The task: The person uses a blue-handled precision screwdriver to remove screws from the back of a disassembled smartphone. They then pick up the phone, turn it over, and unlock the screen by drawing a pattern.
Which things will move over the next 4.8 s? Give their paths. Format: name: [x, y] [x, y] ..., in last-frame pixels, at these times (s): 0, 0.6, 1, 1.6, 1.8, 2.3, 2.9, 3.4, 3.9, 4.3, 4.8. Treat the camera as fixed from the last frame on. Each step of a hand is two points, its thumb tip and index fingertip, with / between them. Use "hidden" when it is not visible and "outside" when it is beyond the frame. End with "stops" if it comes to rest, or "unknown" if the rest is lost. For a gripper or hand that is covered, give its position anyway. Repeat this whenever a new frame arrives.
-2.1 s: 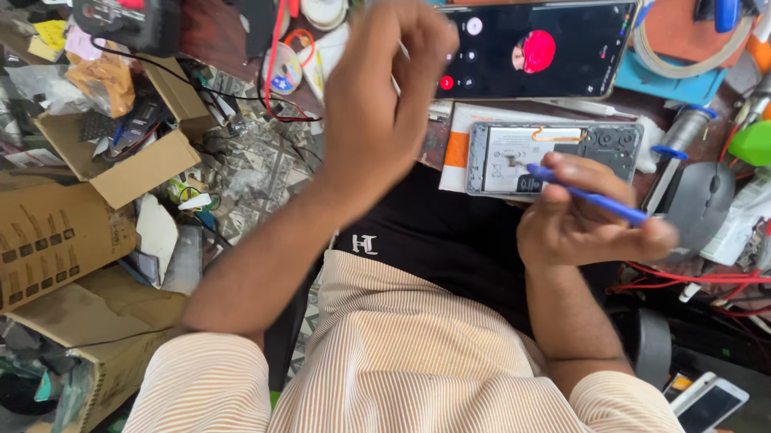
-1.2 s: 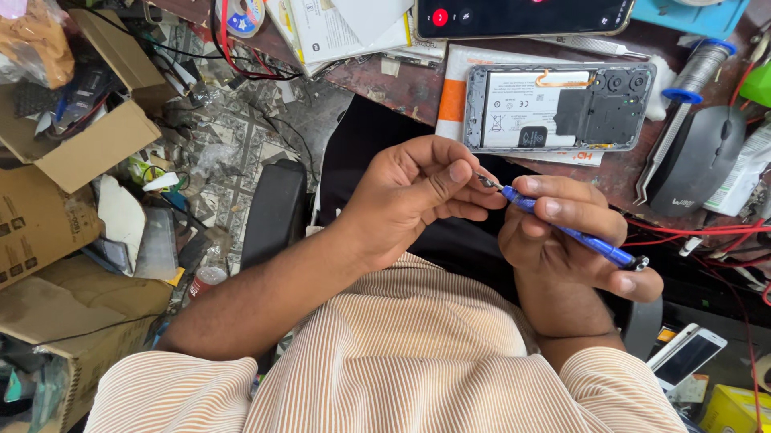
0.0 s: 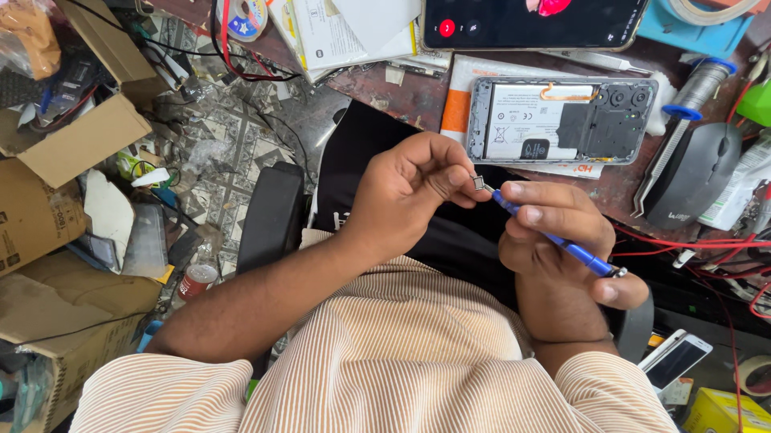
blue precision screwdriver: [552, 235] [556, 211] [594, 188] [574, 117] [575, 129] [557, 138] [541, 144] [534, 144] [543, 145] [562, 153] [571, 151]
tiny metal bracket: [478, 183] [478, 170] [486, 147] [498, 108] [494, 118] [486, 129] [479, 128] [485, 136] [492, 136] hidden hidden
left hand: [465, 171]/[467, 173] [461, 167]/[468, 161] [445, 145]/[458, 110] [470, 167]/[478, 133] [471, 165]/[474, 143] [478, 161]/[471, 150] [483, 167]/[475, 158] [490, 170]/[486, 156] [491, 178]/[496, 150] [490, 176]/[476, 177] [495, 180]/[486, 179]
right hand: [512, 218]/[582, 251] [513, 198]/[618, 231] [566, 186]/[703, 210] [546, 120]/[682, 114] [543, 137]/[675, 128] [527, 144]/[644, 132] [520, 160]/[562, 146] [510, 167]/[563, 146] [543, 148]/[577, 143] [526, 137]/[611, 156] [524, 129]/[614, 157]

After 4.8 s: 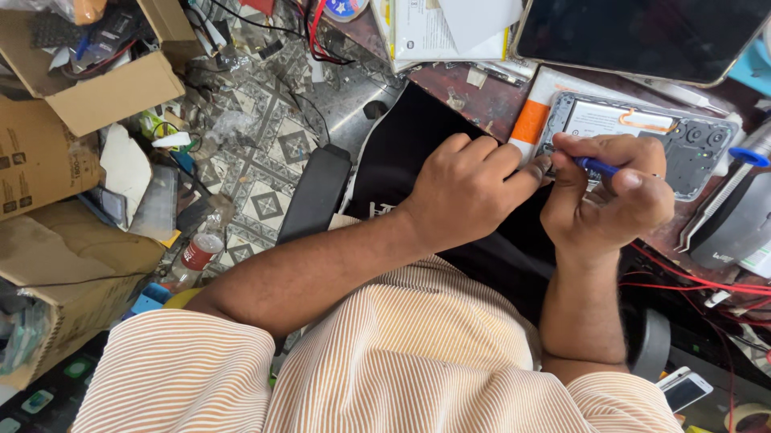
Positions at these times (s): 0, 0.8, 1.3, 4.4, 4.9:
blue precision screwdriver: [593, 165] [665, 182] [640, 174] [643, 196] [645, 195]
left hand: [530, 179]/[522, 178] [538, 197]/[540, 169] outside unknown
right hand: [560, 144]/[623, 172] [628, 158]/[770, 225] [600, 152]/[731, 200] [591, 174]/[718, 224] [596, 173]/[724, 221]

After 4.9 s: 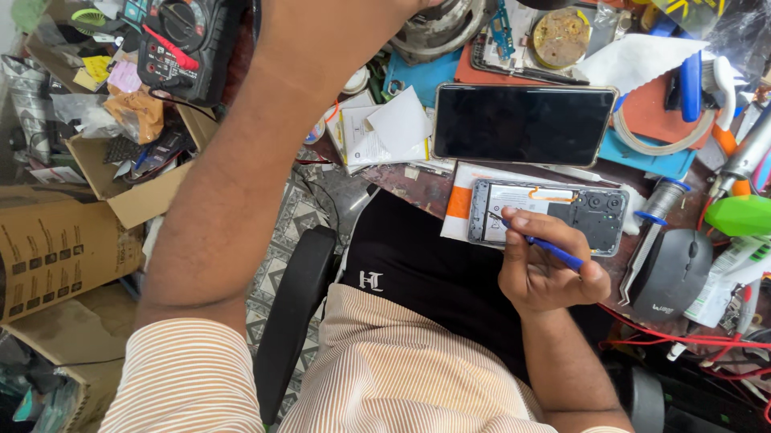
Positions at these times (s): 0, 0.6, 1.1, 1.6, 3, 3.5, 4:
small dark round disc: hidden hidden [430, 29] outside outside stops
right hand: [513, 230]/[590, 260] [522, 230]/[601, 260] [526, 231]/[606, 262] [528, 231]/[605, 262] [523, 230]/[589, 256] [522, 231]/[587, 259] [518, 232]/[579, 259]

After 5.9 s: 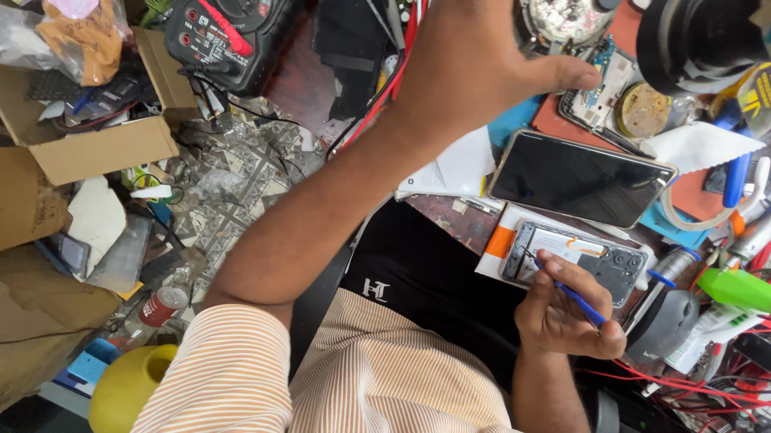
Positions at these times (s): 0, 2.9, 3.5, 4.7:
blue precision screwdriver: [569, 292] [588, 313] [624, 332] [593, 372]
tiny metal bracket: hidden hidden [557, 294] [526, 335]
right hand: [547, 270]/[618, 320] [564, 288]/[644, 357] [606, 332]/[712, 383] [559, 362]/[655, 411]

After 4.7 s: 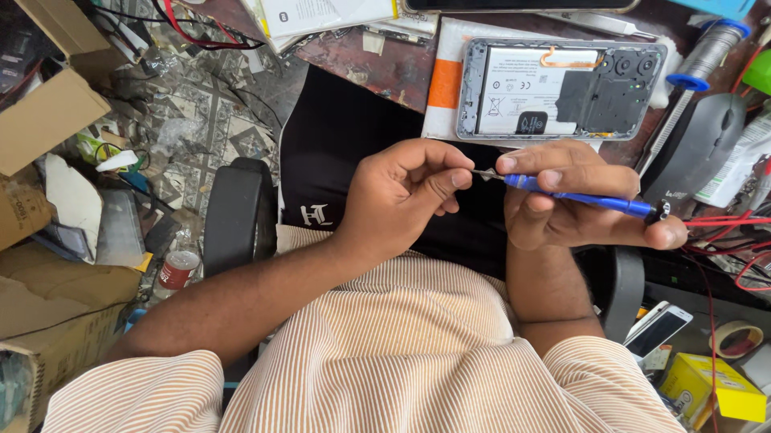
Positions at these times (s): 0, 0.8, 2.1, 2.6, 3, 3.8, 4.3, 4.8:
blue precision screwdriver: [573, 196] [577, 189] [559, 159] [556, 157] [584, 147] [584, 146] [539, 139] [533, 144]
left hand: [463, 175]/[468, 167] [464, 173]/[469, 165] [458, 136]/[459, 100] [465, 143]/[462, 100] [480, 149]/[471, 115] [461, 123]/[455, 100] [464, 123]/[464, 100] [399, 52]/[387, 41]
right hand: [530, 196]/[656, 221] [538, 192]/[658, 212] [527, 148]/[703, 182] [526, 143]/[691, 180] [547, 142]/[735, 165] [549, 133]/[702, 171] [505, 125]/[598, 160] [499, 128]/[584, 167]

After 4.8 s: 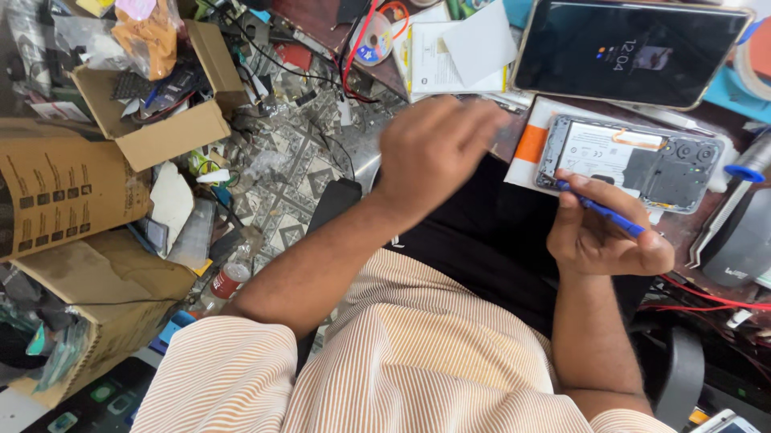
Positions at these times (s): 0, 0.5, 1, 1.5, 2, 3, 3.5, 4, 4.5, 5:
blue precision screwdriver: [598, 207] [597, 209] [598, 238] [615, 276] [643, 288] [639, 290] [627, 291] [629, 290] [641, 289] [636, 272]
left hand: [499, 121]/[491, 113] [432, 63]/[434, 39] [531, 209]/[539, 177] [574, 235]/[582, 220] [606, 255]/[625, 233] [596, 271]/[629, 240] [591, 280]/[626, 255] [587, 248]/[624, 255] [590, 257]/[633, 262] [577, 244]/[624, 260]
right hand: [568, 192]/[643, 229] [564, 194]/[638, 233] [555, 216]/[650, 271] [566, 249]/[669, 319] [603, 262]/[703, 335] [598, 265]/[695, 340] [590, 263]/[668, 329] [592, 263]/[666, 322] [591, 263]/[704, 326] [611, 273]/[739, 329]

